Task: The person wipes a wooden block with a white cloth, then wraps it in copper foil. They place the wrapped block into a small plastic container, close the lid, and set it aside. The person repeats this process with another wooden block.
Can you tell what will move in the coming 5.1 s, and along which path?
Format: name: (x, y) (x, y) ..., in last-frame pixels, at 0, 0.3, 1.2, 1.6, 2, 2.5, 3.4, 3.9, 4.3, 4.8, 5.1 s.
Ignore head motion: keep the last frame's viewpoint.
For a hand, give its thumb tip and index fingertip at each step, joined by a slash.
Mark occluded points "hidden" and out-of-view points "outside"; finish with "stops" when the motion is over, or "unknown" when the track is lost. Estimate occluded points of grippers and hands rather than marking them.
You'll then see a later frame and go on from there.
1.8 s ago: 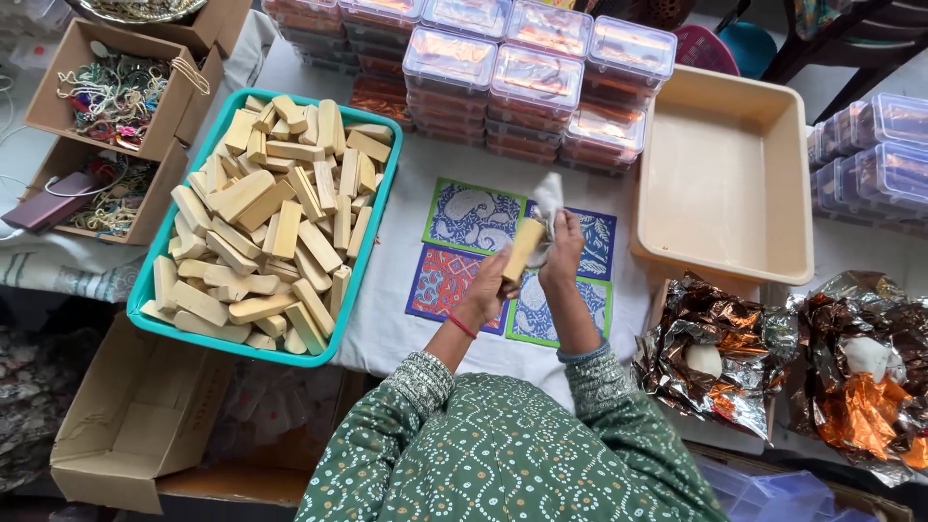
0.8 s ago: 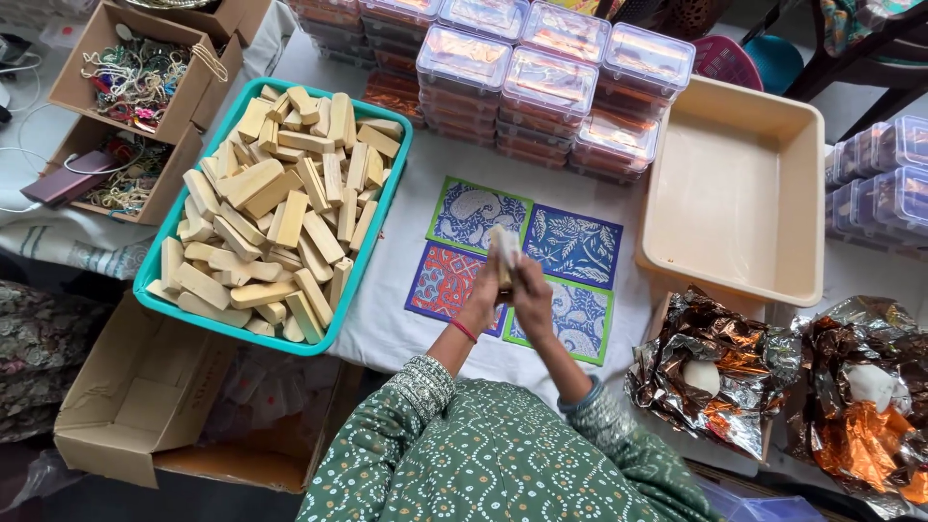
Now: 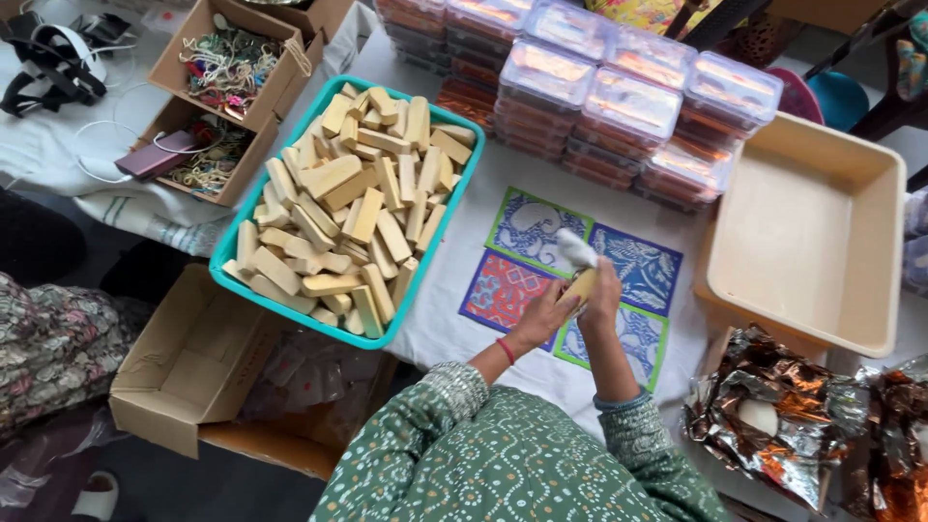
white cloth: (576, 249) (574, 279) (560, 260) (441, 162) (429, 154) (529, 224) (572, 263) (577, 264) (620, 265) (562, 291) (581, 254)
bunch of pale wooden blocks: (579, 289) (561, 283) (510, 285) (491, 298) (482, 301) (500, 280) (561, 311) (565, 300) (568, 291) (562, 271) (571, 299)
pale wooden block: hidden hidden hidden hidden (451, 156) (510, 245) hidden hidden (595, 289) (589, 291) (585, 292)
left hand: (576, 297)/(571, 288) (548, 286)/(561, 281) (511, 255)/(514, 265) (492, 273)/(496, 276) (475, 270)/(486, 275) (492, 253)/(514, 257) (566, 285)/(579, 290) (567, 278)/(577, 283) (566, 265)/(579, 268) (551, 254)/(572, 263) (570, 266)/(586, 268)
right hand: (600, 256)/(584, 256) (553, 304)/(565, 299) (558, 266)/(566, 276) (436, 171)/(451, 171) (421, 172)/(439, 166) (522, 240)/(521, 235) (574, 284)/(584, 261) (573, 293)/(593, 265) (611, 275)/(605, 272) (565, 316)/(572, 291) (584, 279)/(592, 255)

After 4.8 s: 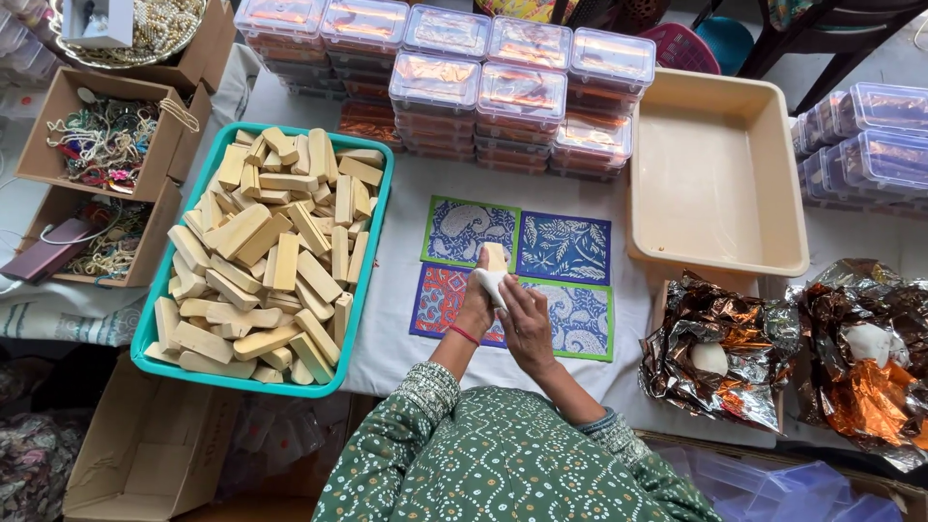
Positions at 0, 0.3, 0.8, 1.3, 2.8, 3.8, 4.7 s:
white cloth: (492, 286) (502, 245) (543, 264) (513, 265) (544, 268) (556, 239) (565, 264)
bunch of pale wooden blocks: (494, 264) (507, 290) (498, 279) hidden (505, 277) (507, 281) (508, 286)
left hand: (479, 250)/(502, 254) (497, 258)/(516, 256) (484, 251)/(516, 256) (497, 263)/(519, 262) (498, 259)/(525, 262) (505, 268)/(522, 271) (504, 275)/(496, 249)
right hand: (500, 310)/(501, 284) (510, 269)/(512, 244) (551, 279)/(544, 266) (509, 273)/(514, 258) (541, 256)/(556, 232) (556, 246)/(558, 233) (536, 274)/(544, 256)

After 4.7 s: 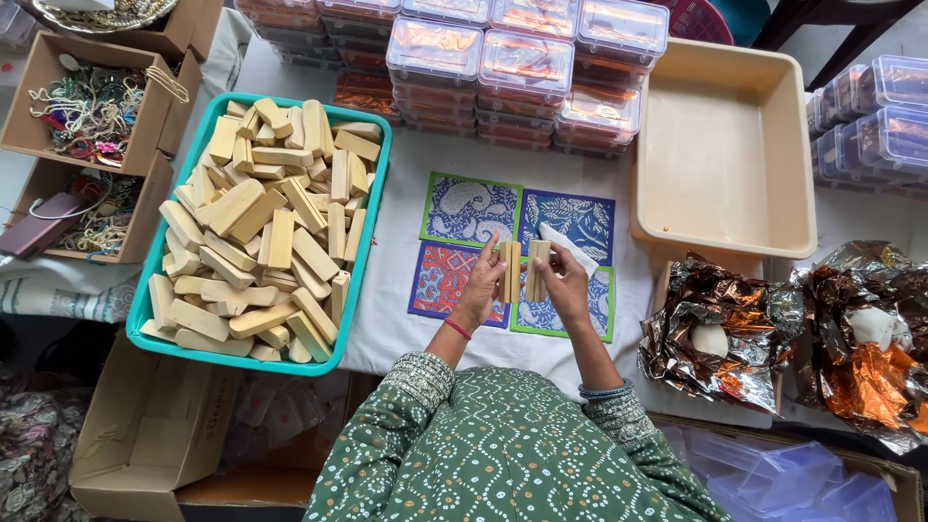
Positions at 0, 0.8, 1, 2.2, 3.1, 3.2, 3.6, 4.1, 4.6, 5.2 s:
white cloth: (568, 249) (569, 257) (569, 257) (511, 249) (530, 237) (538, 239) (528, 253) (562, 260) (568, 266) (568, 266)
bunch of pale wooden blocks: (509, 271) (506, 276) (498, 274) (497, 274) (521, 282) (519, 275) (523, 286) (483, 268) (491, 279) (491, 287)
left hand: (505, 260)/(497, 232) (514, 268)/(511, 249) (501, 261)/(498, 248) (482, 253)/(500, 245) (523, 265)/(531, 265) (510, 254)/(527, 264) (526, 261)/(523, 274) (472, 245)/(484, 247) (488, 263)/(495, 258) (495, 273)/(496, 270)
right hand: (538, 259)/(546, 241) (517, 279)/(533, 248) (532, 270)/(535, 251) (529, 279)/(528, 263) (554, 245)/(549, 237) (556, 249)/(548, 241) (535, 259)/(534, 254) (569, 285)/(572, 273) (664, 302)/(665, 297) (712, 321)/(732, 301)

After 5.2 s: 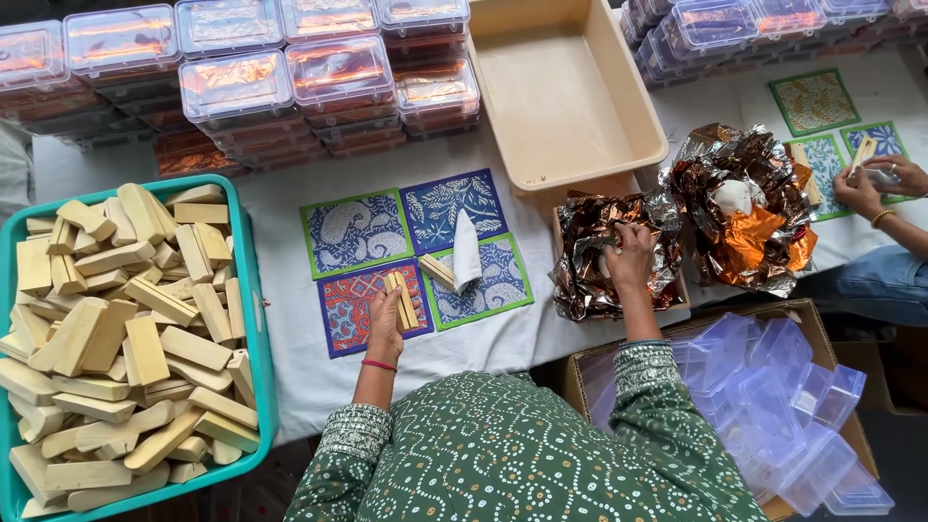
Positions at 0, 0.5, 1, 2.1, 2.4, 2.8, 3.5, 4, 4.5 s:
bunch of pale wooden blocks: (400, 300) (394, 299) (397, 301) (540, 262) (580, 245) (536, 227) (361, 336) (353, 318) (379, 295)
copper foil sheet: (616, 254) (621, 254) (619, 254) (613, 251) (606, 256) (596, 268) (378, 272) stops
left hand: (398, 285)/(399, 282) (388, 286)/(390, 281) (393, 285)/(395, 283) (539, 279)/(543, 261) (574, 262)/(583, 248) (538, 244)/(534, 231) (369, 322)/(364, 319) (336, 309)/(344, 303) (373, 289)/(374, 282)
right hand: (606, 249)/(616, 225) (637, 260)/(639, 256) (627, 227)/(629, 229) (613, 225)/(611, 229) (630, 236)/(629, 225) (585, 266)/(593, 245) (401, 310)/(393, 289) (405, 327)/(388, 312) (382, 314)/(380, 287)

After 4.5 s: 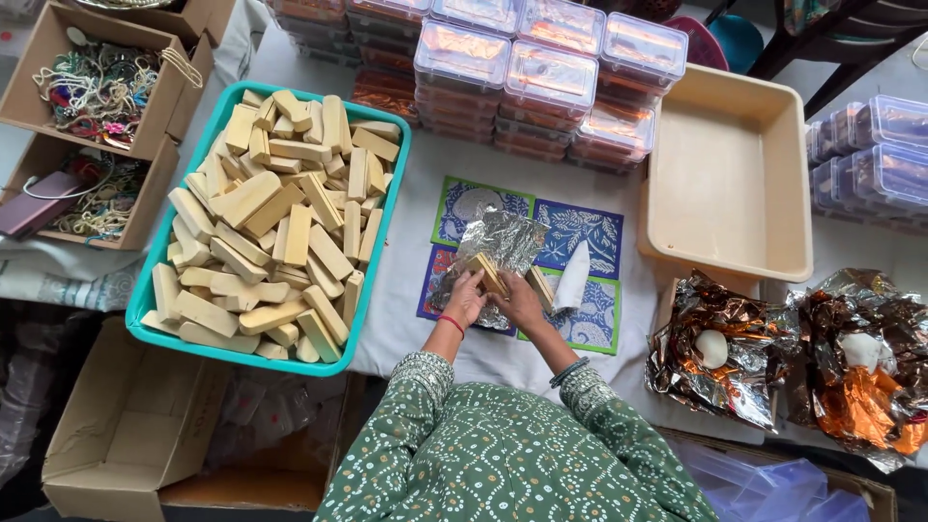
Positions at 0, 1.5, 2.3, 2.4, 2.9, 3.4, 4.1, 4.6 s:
bunch of pale wooden blocks: (489, 276) (494, 235) hidden hidden hidden hidden hidden hidden
copper foil sheet: (493, 261) (481, 269) (490, 270) (491, 270) (486, 271) (490, 273) (491, 278) (481, 279)
left hand: (482, 268)/(484, 263) (489, 274)/(488, 263) (485, 263)/(495, 232) (487, 265)/(495, 235) (488, 244)/(495, 220) (486, 240)/(490, 236) (478, 258)/(480, 258) (462, 255)/(457, 234)
right hand: (489, 293)/(498, 269) (515, 237)/(510, 229) (506, 245)/(515, 230) (509, 252)/(513, 232) (508, 252)/(510, 241) (506, 265)/(507, 244) (502, 263)/(507, 258) (498, 275)/(497, 257)

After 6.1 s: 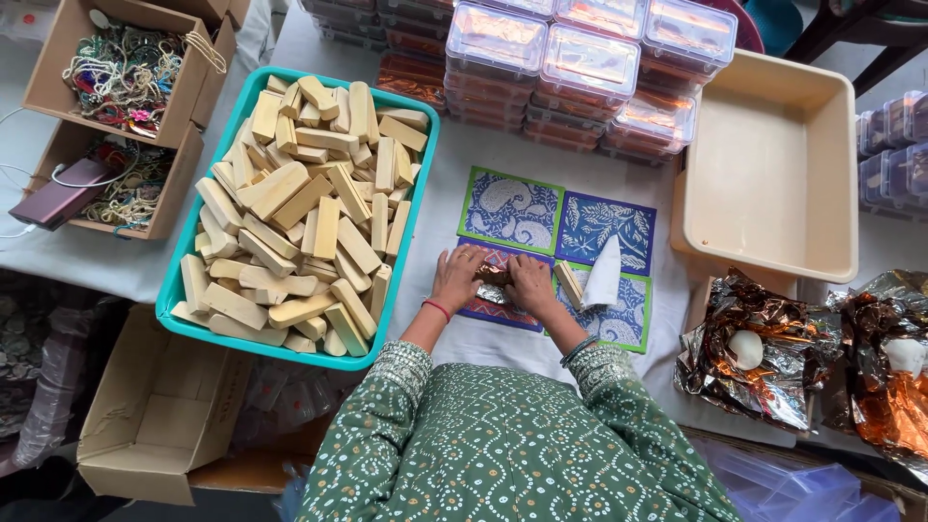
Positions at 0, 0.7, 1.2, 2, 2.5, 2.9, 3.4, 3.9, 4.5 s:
copper foil sheet: (493, 276) (496, 276) (484, 281) (490, 265) (472, 265) (470, 259) (465, 248) (472, 251) (475, 254)
left hand: (480, 282)/(486, 252) (481, 280)/(488, 262) (462, 300)/(463, 279) (486, 266)/(491, 263) (475, 259)/(473, 255) (449, 251)/(443, 248) (445, 269)/(436, 258) (470, 282)/(466, 259) (537, 297)/(539, 278)
right hand: (509, 288)/(512, 266) (506, 290)/(507, 268) (503, 299)/(507, 284) (506, 280)/(505, 264) (488, 285)/(489, 277) (483, 279)/(485, 270) (479, 276)/(482, 258) (493, 285)/(494, 262) (632, 273)/(633, 275)

